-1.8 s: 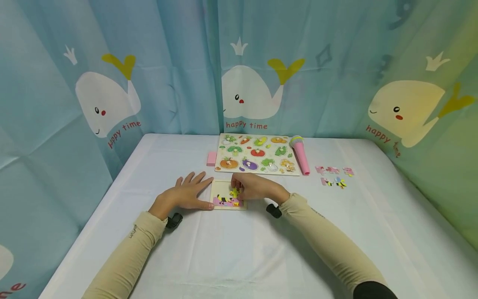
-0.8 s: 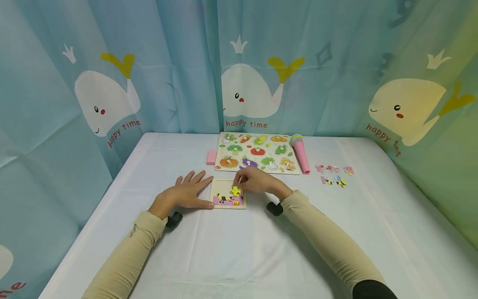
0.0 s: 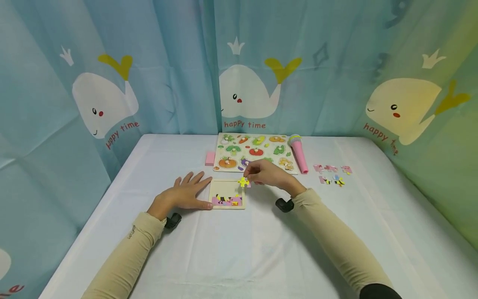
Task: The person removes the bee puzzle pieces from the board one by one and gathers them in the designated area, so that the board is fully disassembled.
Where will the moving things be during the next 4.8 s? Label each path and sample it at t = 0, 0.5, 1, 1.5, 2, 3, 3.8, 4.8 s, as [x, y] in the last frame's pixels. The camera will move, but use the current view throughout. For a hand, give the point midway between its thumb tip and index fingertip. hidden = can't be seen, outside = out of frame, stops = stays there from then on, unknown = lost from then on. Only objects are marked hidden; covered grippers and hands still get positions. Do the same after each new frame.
yellow jigsaw piece: [243, 182] [254, 177] [266, 173] [275, 170] [282, 170] [300, 170] [316, 168] [332, 170]
right hand: [256, 178] [266, 174] [277, 169] [287, 166] [293, 166] [312, 165] [328, 163] [343, 165]

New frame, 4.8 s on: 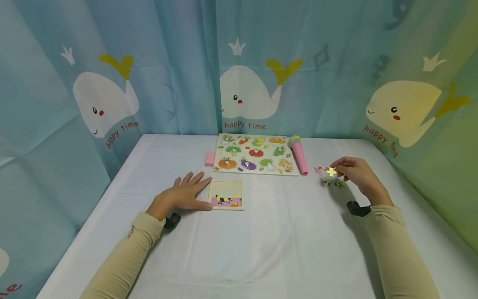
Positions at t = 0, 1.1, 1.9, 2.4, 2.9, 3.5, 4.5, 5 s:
yellow jigsaw piece: [332, 172] [349, 183] stops
right hand: [343, 167] [362, 179] [363, 179] [363, 178] [362, 169] [325, 158] [271, 168] [249, 176]

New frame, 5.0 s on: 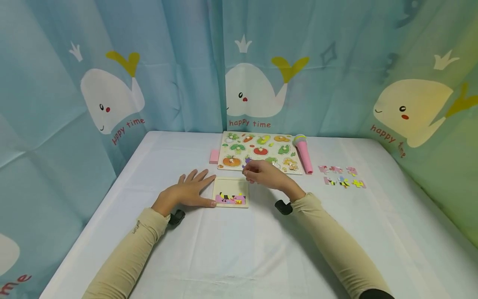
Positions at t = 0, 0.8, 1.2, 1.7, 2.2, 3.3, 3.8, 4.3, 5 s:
right hand: [253, 174] [237, 183] [230, 189] stops

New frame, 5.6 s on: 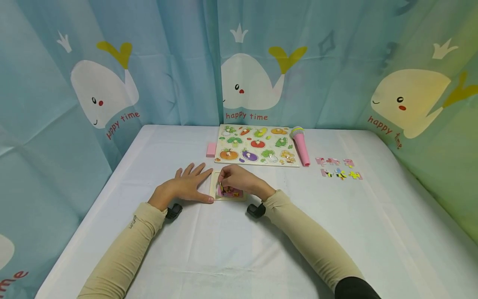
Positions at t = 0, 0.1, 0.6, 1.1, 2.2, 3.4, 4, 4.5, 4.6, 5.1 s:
pink corner jigsaw piece with yellow stripe: [222, 190] [222, 190] [220, 190] [221, 190] [225, 185] [254, 178] [262, 180] [271, 181] [273, 181] [284, 181]
right hand: [230, 184] [230, 184] [230, 180] [228, 188] [237, 179] [266, 172] [274, 174] [283, 175] [285, 175] [296, 175]

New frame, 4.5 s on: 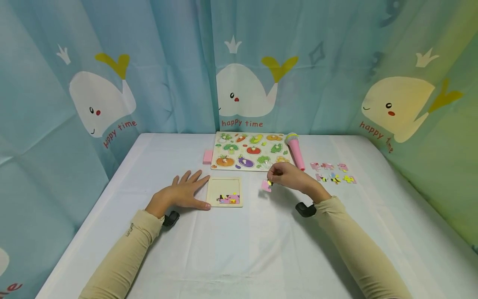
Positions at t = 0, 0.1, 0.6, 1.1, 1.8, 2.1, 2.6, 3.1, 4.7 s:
pink corner jigsaw piece with yellow stripe: [267, 185] [269, 185] [279, 185] [290, 185] [305, 185] [314, 185] [322, 186] [327, 190] hidden
right hand: [278, 179] [280, 180] [291, 179] [302, 179] [317, 179] [325, 179] [332, 180] [334, 183] [310, 175]

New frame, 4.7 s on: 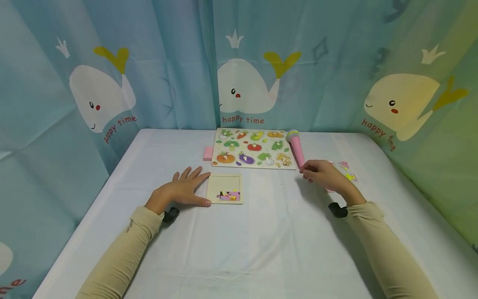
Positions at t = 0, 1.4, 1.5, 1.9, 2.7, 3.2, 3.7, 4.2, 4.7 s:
right hand: [311, 173] [259, 180] [255, 182] [245, 185] [237, 194] stops

